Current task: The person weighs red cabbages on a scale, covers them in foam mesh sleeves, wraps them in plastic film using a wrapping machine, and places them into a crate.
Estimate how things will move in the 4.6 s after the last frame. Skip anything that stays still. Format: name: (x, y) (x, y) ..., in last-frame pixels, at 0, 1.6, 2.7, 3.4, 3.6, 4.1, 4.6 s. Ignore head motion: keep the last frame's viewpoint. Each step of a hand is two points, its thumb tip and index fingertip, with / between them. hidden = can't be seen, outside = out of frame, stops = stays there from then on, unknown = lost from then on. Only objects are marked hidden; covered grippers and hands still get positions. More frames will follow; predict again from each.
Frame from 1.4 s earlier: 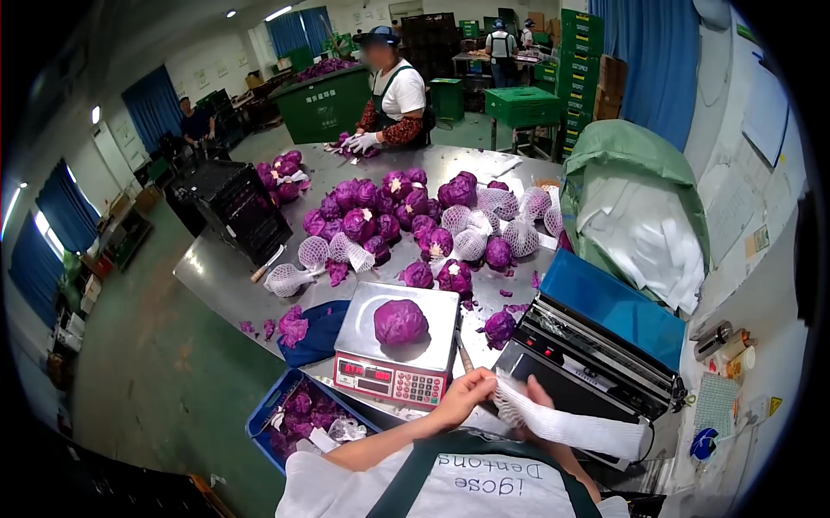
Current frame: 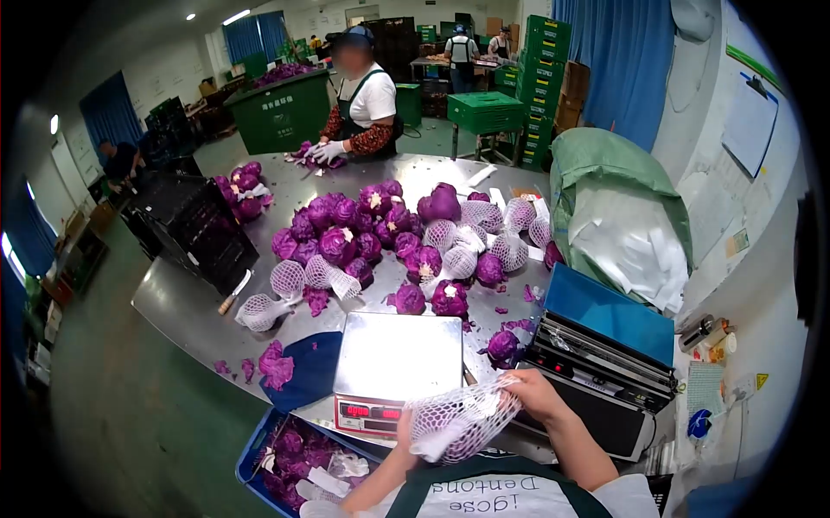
red cabbage: (441, 429) hidden (640, 314) (645, 321) (645, 321) (640, 313) (594, 422)
white foam mesh sleeve: (460, 421) (653, 402) (639, 313) (645, 320) (645, 320) (639, 314) (594, 422)
clear plastic film: hidden hidden hidden (627, 372) (678, 312) (633, 313) (584, 420)
right hand: (501, 391)/(490, 387) (642, 418)/(627, 406) (652, 337)/(661, 320) (658, 390)/(656, 392) (713, 331)/(710, 329) (639, 340)/(642, 316) (622, 416)/(595, 431)

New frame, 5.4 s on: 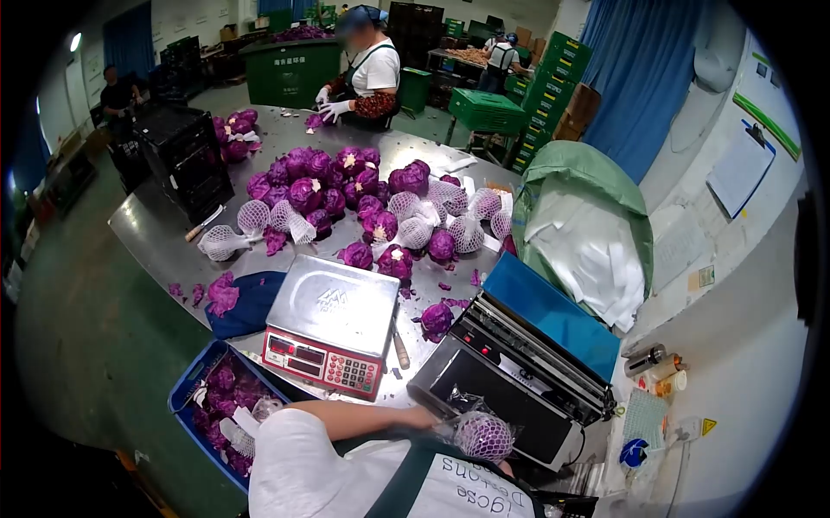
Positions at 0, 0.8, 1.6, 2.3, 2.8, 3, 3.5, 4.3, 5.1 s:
red cabbage: (484, 436) (477, 505) outside hidden hidden hidden hidden hidden hidden
white foam mesh sleeve: (484, 436) (480, 506) outside hidden hidden hidden hidden hidden hidden
clear plastic film: (477, 427) (484, 504) outside hidden hidden hidden hidden hidden hidden
red cabbage: (380, 228) (380, 228) (380, 228) (380, 228) (382, 228) (385, 228) (342, 243) (316, 300) (316, 300)
bunch of flat white foam sleeves: hidden hidden hidden hidden hidden hidden (571, 225) (425, 236) (388, 238)
left hand: (443, 425)/(439, 426) (485, 501)/(506, 487) outside (490, 450)/(528, 428) (385, 213)/(375, 230) (385, 214)/(382, 225) (343, 235)/(326, 231) (417, 276)/(413, 264) (399, 378)/(400, 362)
right hand: (508, 460)/(490, 455) (496, 490)/(485, 477) outside (555, 437)/(552, 436) (560, 292)/(560, 289) (553, 247)/(555, 244) (568, 219)/(577, 213) (464, 274)/(475, 272) (420, 274)/(417, 254)

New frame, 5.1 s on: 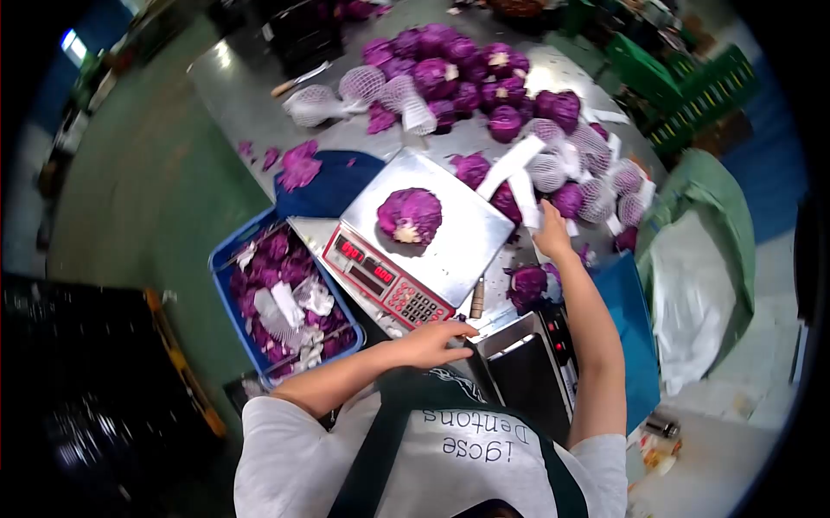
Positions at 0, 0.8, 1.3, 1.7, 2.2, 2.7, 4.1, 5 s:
red cabbage: (460, 53) (460, 53) (460, 53) (460, 53) (466, 47) (496, 233) (454, 258) (454, 258)
white foam mesh sleeve: hidden (638, 367) (484, 354) (461, 305) (463, 279) (489, 317) (491, 404) (481, 378)
left hand: (469, 354)/(477, 333) (449, 372)/(459, 350) (432, 311)/(446, 287) (429, 106)/(421, 83) (477, 60)/(463, 31) (480, 253)/(518, 198) (480, 365)/(487, 340) (480, 330)/(498, 361)
right hand: (538, 229)/(544, 205) (666, 280)/(650, 268) (476, 304)/(468, 296) (456, 267)/(454, 262) (458, 262)/(454, 262) (527, 249)/(496, 239) (480, 353)/(490, 345) (524, 360)/(505, 346)

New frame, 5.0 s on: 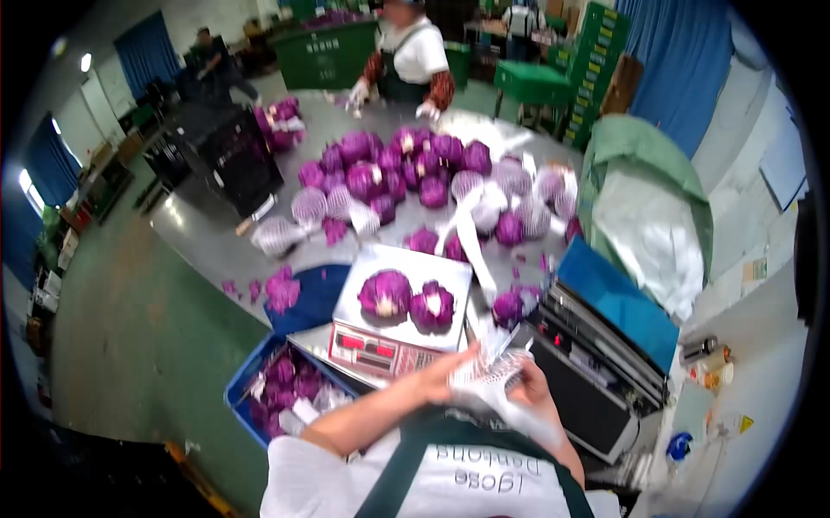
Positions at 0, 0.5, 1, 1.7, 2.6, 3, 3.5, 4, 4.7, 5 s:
red cabbage: (385, 295) (385, 295) (385, 295) (397, 396) (414, 305) (412, 303) (421, 313) (396, 285) (393, 291) (393, 291)
red cabbage: (432, 307) (432, 307) (432, 307) (462, 395) (450, 278) (449, 279) (452, 282) (437, 286) (434, 298) (434, 298)
white foam mesh sleeve: (495, 385) (477, 356) (412, 278) (432, 400) (411, 287) (414, 284) (421, 301) (416, 287) (409, 299) (407, 299)
left hand: (474, 347)/(501, 364) (436, 325)/(469, 329) (371, 261)/(357, 259) (378, 365)/(397, 372) (360, 312)/(370, 310) (380, 333)/(368, 332) (380, 311)/(373, 303) (411, 301)/(375, 269) (357, 275)/(362, 273) (358, 280)/(362, 277)
right hand: (523, 355)/(502, 353) (500, 370)/(496, 358) (457, 278)/(465, 278) (479, 355)/(463, 367) (461, 295)/(462, 285) (447, 303)/(463, 262) (443, 305)/(464, 260) (433, 305)/(460, 268) (447, 266)/(446, 263) (436, 271)/(437, 277)

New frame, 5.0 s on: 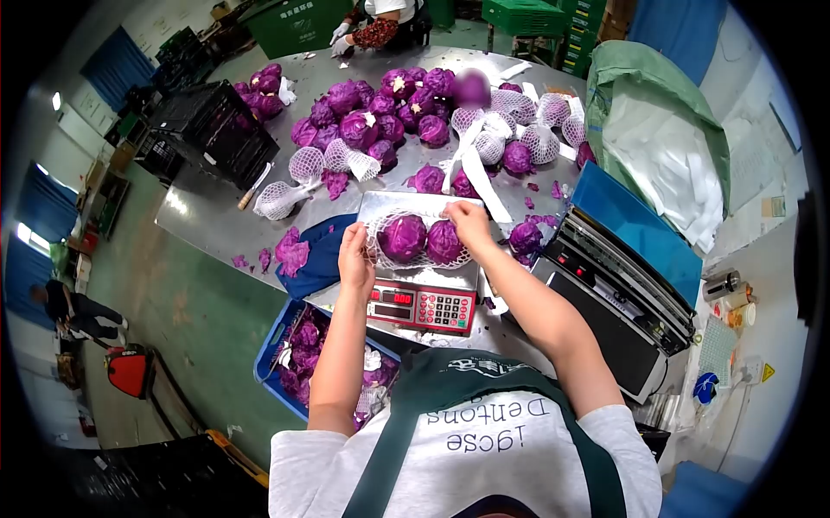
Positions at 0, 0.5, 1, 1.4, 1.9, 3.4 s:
red cabbage: (402, 238) (402, 238) (399, 230) (416, 232) (378, 293) (359, 263)
white foam mesh sleeve: (418, 241) (403, 231) (385, 234) (429, 242) stops
wooden-handled knife: (492, 280) (492, 280) (492, 280) (492, 280) (492, 280) (379, 260)
left hand: (362, 228)/(365, 225) (353, 215)/(356, 213) (348, 212)/(351, 212) (350, 215)/(339, 210) (343, 297)/(394, 280) (378, 272)/(340, 253)
right hand: (444, 208)/(446, 214) (429, 218)/(435, 209) (398, 250)/(408, 194) (417, 264)/(429, 197) (495, 261)/(501, 252) (375, 255)/(376, 239)

